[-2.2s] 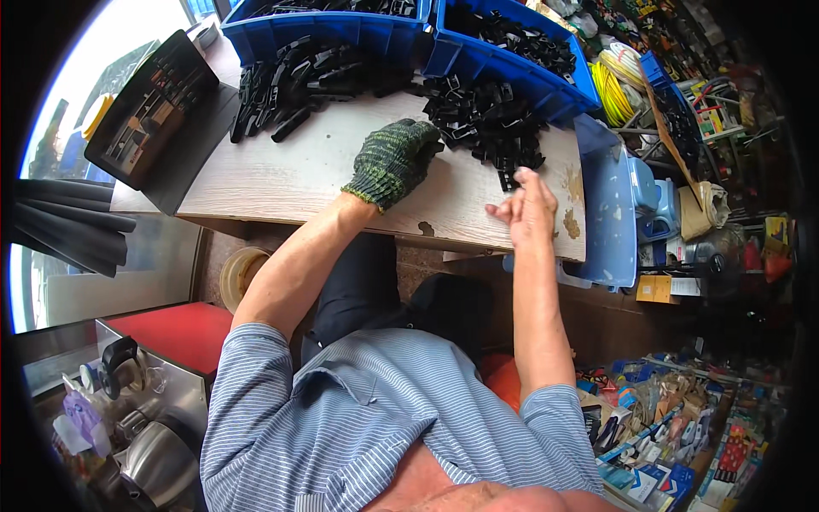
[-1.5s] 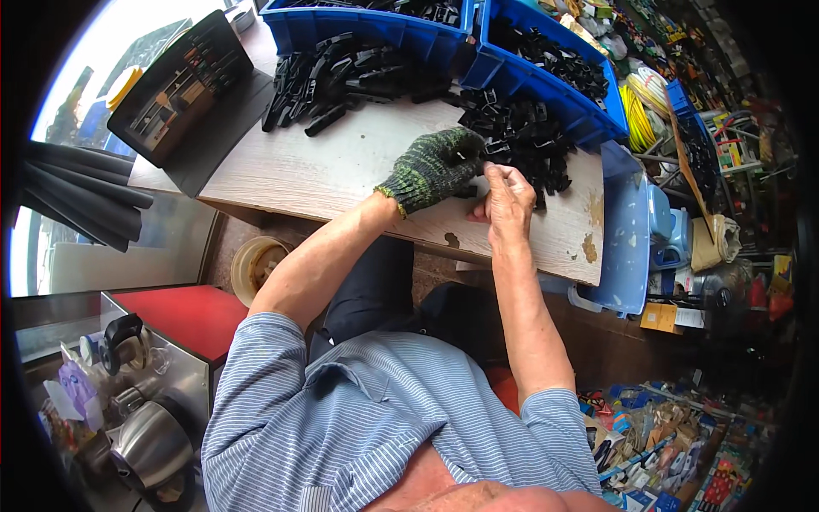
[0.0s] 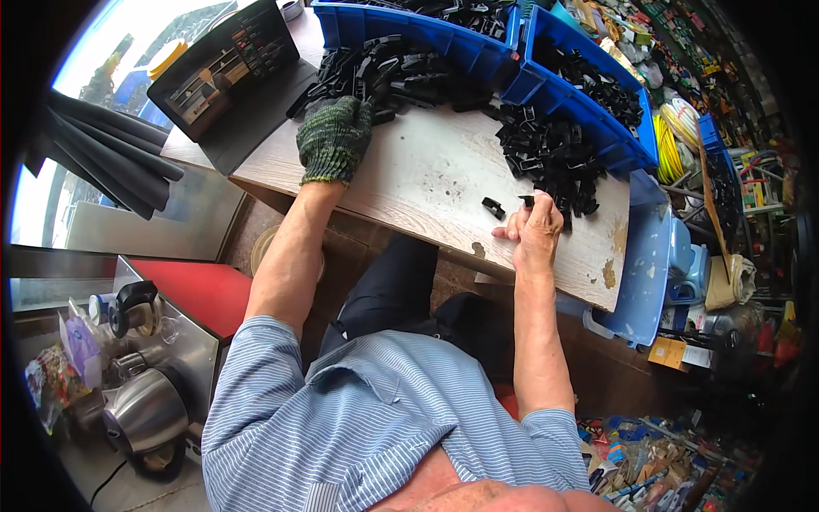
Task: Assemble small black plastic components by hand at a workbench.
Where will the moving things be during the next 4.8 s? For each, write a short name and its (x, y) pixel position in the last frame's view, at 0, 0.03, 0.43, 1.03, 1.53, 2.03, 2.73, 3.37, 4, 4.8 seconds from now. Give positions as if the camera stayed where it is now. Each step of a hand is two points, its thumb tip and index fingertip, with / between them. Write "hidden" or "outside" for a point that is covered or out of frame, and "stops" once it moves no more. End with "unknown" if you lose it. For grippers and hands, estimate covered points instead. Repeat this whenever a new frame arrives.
small black plastic clip: (527, 200) (528, 200) (527, 200) (533, 205) (533, 211) (535, 214) (554, 222) (569, 229) hidden hidden
long black plastic housing: (381, 116) (383, 118) (419, 144) (520, 212) (523, 216) (525, 219) (544, 226) (559, 231) hidden hidden
small black plastic clip: (493, 207) (493, 207) (493, 207) (493, 207) (493, 207) (493, 207) (493, 207) (507, 204) (522, 200) (522, 226)
left hand: (368, 108)/(354, 110) (369, 109)/(355, 110) (410, 149)/(402, 141) (505, 204)/(507, 197) (509, 203)/(510, 188) (514, 200)/(513, 187) (524, 233)/(527, 216) (498, 219)/(503, 208) (515, 205)/(511, 196) (497, 213)/(493, 185)
right hand: (539, 189)/(524, 203) (539, 190)/(524, 202) (541, 190)/(527, 215) (549, 201)/(531, 212) (547, 207)/(533, 213) (550, 207)/(535, 216) (545, 208)/(536, 222) (585, 223)/(570, 235) (577, 219)/(563, 217) (536, 217)/(524, 231)

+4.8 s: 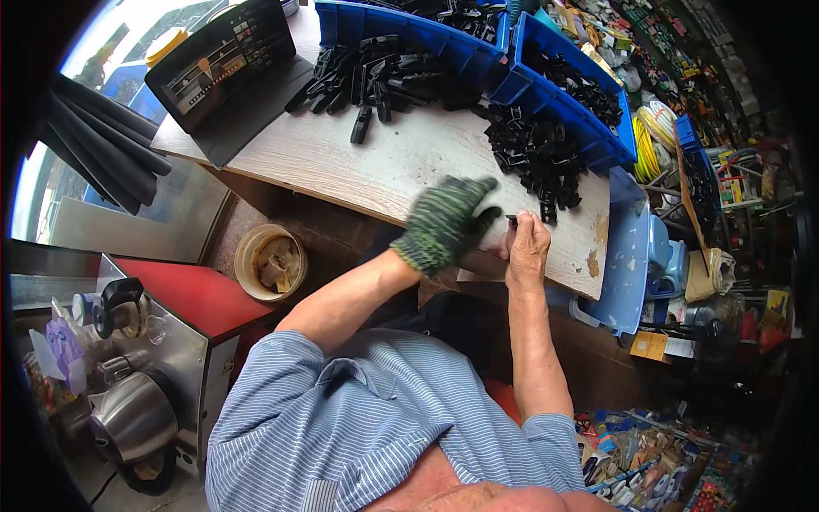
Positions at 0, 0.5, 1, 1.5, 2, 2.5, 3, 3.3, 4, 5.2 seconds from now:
small black plastic clip: (512, 219) (526, 218) (523, 222) (546, 230) (567, 237) (586, 244) hidden hidden hidden hidden
long black plastic housing: (361, 124) (422, 149) (514, 227) (539, 233) (559, 238) (577, 242) hidden hidden hidden hidden
small black plastic clip: (548, 209) (548, 209) (548, 209) (548, 209) (548, 209) (548, 209) (548, 209) (548, 209) (542, 234) (546, 227)
long black plastic housing: hidden hidden hidden hidden hidden hidden (392, 100) (435, 150) stops
left hand: (490, 205)/(487, 178) (413, 160)/(409, 149) (504, 221)/(505, 215) (536, 231)/(526, 207) (528, 230)/(522, 211) (429, 126)/(416, 106) (385, 111)/(382, 97) (432, 155)/(436, 143) (526, 239)/(526, 218) (534, 239)/(534, 223)
right hand: (526, 209)/(515, 223) (540, 210)/(524, 228) (538, 217)/(519, 220) (541, 222)/(530, 227) (540, 226)/(531, 237) (599, 238)/(588, 245) (579, 223)/(573, 234) (556, 212)/(555, 225) (546, 219)/(546, 228) (547, 223)/(542, 233)

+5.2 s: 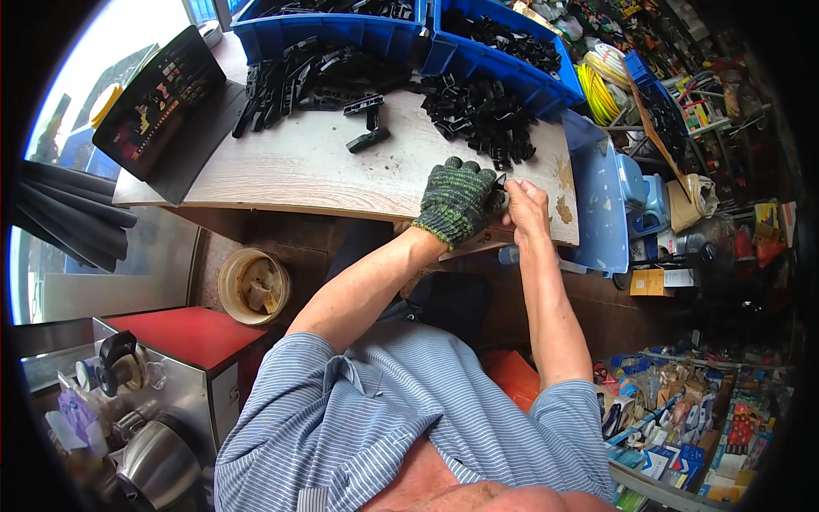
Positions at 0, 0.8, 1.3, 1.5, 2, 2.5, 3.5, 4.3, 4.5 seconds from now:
small black plastic clip: (500, 183) (486, 189) (496, 187) (497, 191) (507, 192) (516, 193) hidden hidden hidden
long black plastic housing: (369, 140) (384, 145) (473, 198) (487, 201) (496, 199) (505, 197) hidden hidden hidden
long black plastic housing: (372, 118) (372, 118) (372, 118) (372, 118) (372, 118) (384, 124) (407, 136) (424, 153) (424, 153)
small black plastic clip: hidden hidden hidden hidden hidden hidden hidden (513, 169) (491, 186)
left hand: (493, 198)/(488, 182) (387, 137)/(371, 124) (460, 194)/(460, 186) (477, 196)/(476, 190) (500, 198)/(492, 179) (380, 105)/(382, 86) (408, 141)/(392, 141) (468, 186)/(468, 171) (478, 185)/(484, 162)
right hand: (504, 180)/(501, 191) (497, 176)/(486, 196) (509, 181)/(494, 195) (509, 187)/(494, 194) (507, 192)/(501, 209) (529, 186)/(516, 201) (508, 169)/(512, 166) (510, 169)/(511, 174) (497, 185)/(497, 192)

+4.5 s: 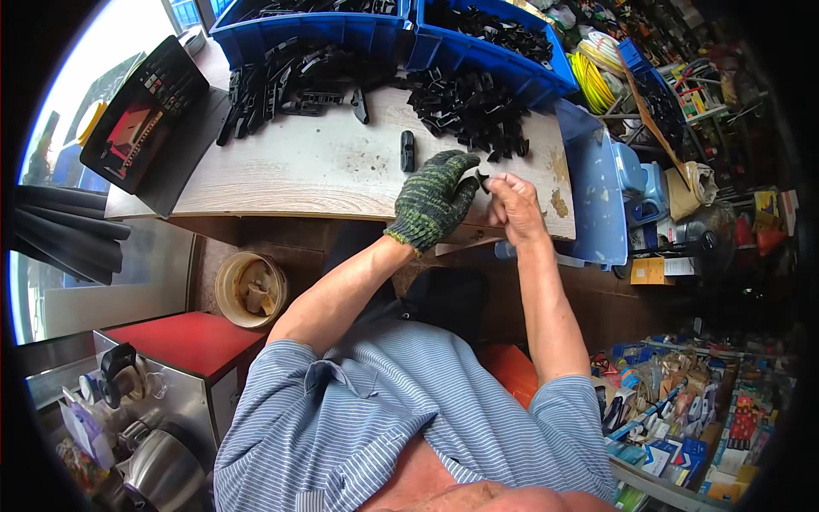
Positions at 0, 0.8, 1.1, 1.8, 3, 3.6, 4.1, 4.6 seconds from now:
long black plastic housing: (408, 151) (408, 151) (408, 151) (478, 192) (565, 187) hidden hidden hidden
small black plastic clip: (484, 182) (475, 182) (480, 187) (490, 184) (576, 186) hidden hidden hidden
long black plastic housing: (360, 105) (360, 105) (360, 105) (360, 105) (380, 136) (399, 120) (438, 149) (440, 156)
left hand: (470, 181)/(474, 158) (466, 173)/(463, 165) (403, 156)/(414, 135) (458, 194)/(460, 181) (378, 127)/(369, 100) (389, 133)/(394, 107) (410, 160)/(432, 150) (424, 157)/(417, 143)
right hand: (489, 180)/(489, 187) (475, 176)/(470, 194) (490, 173)/(481, 193) (501, 176)/(489, 191) (591, 183)/(579, 185) (534, 147)/(535, 156) (516, 142)/(518, 152) (532, 147)/(525, 161)

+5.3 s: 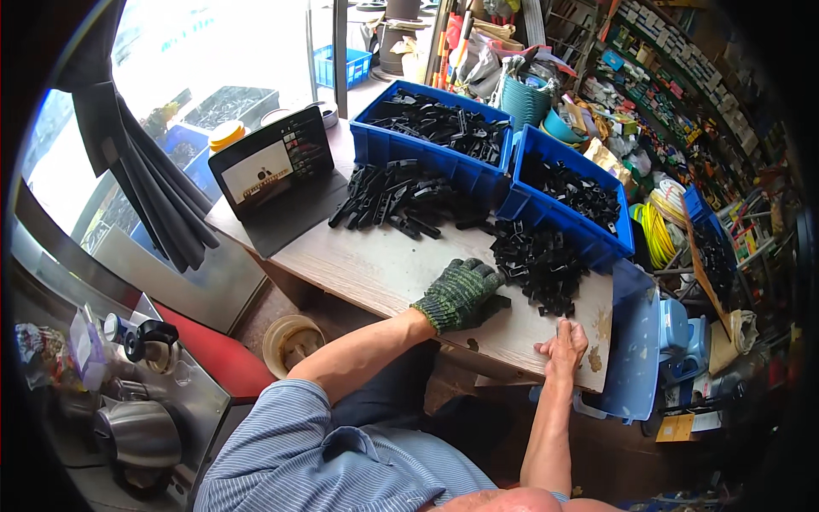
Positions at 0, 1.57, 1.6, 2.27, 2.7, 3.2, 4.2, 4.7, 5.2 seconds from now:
long black plastic housing: (499, 302) (502, 300) (501, 300) (530, 333) hidden hidden hidden hidden hidden
small black plastic clip: (564, 317) (529, 325) (530, 326) (538, 326) (536, 327) (533, 328) hidden hidden hidden
long black plastic housing: (404, 227) (404, 227) (404, 227) (404, 227) (404, 227) (404, 227) (404, 227) (437, 254) (471, 284)
left hand: (502, 302)/(498, 283) (504, 314)/(507, 295) (499, 307)/(502, 285) (519, 328)/(522, 322) (542, 336)/(539, 317) (526, 339)/(525, 321) (436, 270)/(456, 255) (440, 265)/(453, 250) (466, 286)/(475, 271)
right hand: (565, 315)/(559, 327) (538, 318)/(529, 334) (540, 317)/(530, 333) (549, 324)/(535, 334) (549, 327)/(538, 336) (542, 325)/(531, 330) (580, 319)/(581, 319) (542, 311)/(547, 306) (549, 315)/(547, 319)

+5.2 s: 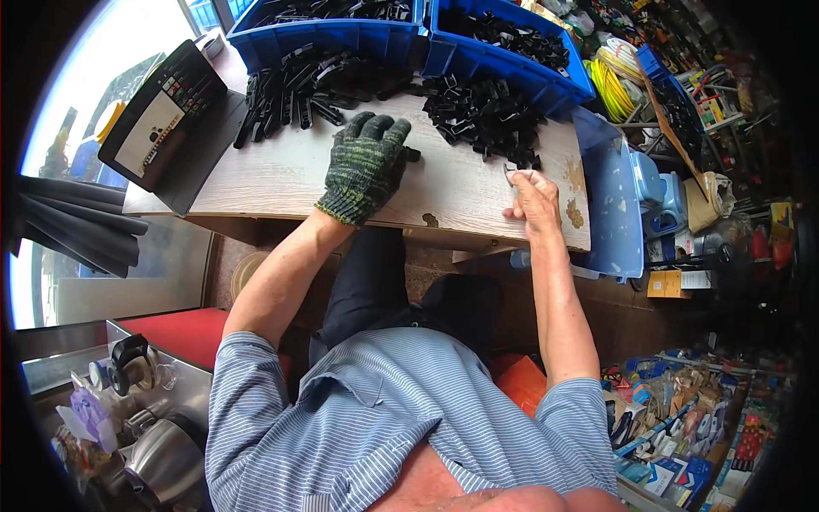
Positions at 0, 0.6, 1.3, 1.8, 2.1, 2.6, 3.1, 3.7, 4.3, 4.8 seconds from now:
long black plastic housing: (408, 154) (388, 151) (388, 151) (461, 189) (484, 192) hidden hidden (528, 194) hidden hidden
small black plastic clip: (511, 174) (481, 187) (477, 185) (497, 183) (492, 184) hidden hidden (540, 193) hidden hidden
long black plastic housing: hidden hidden hidden (348, 114) (348, 114) (348, 114) (348, 114) (361, 114) (391, 128) (400, 145)
left hand: (406, 158)/(411, 139) (476, 187)/(477, 172) (442, 161)/(435, 141) (457, 193)/(454, 180) (470, 186)/(471, 179) (483, 188)/(479, 174) (503, 185)/(496, 163) (353, 116)/(357, 99) (379, 137)/(389, 124) (393, 141)/(386, 121)
right hand: (511, 171)/(510, 177) (485, 180)/(484, 192) (487, 173)/(480, 193) (511, 174)/(496, 192) (508, 173)/(492, 195) (503, 185)/(494, 203) (511, 184)/(501, 204) (553, 186)/(542, 196) (556, 166)/(558, 177) (531, 157)/(533, 164)

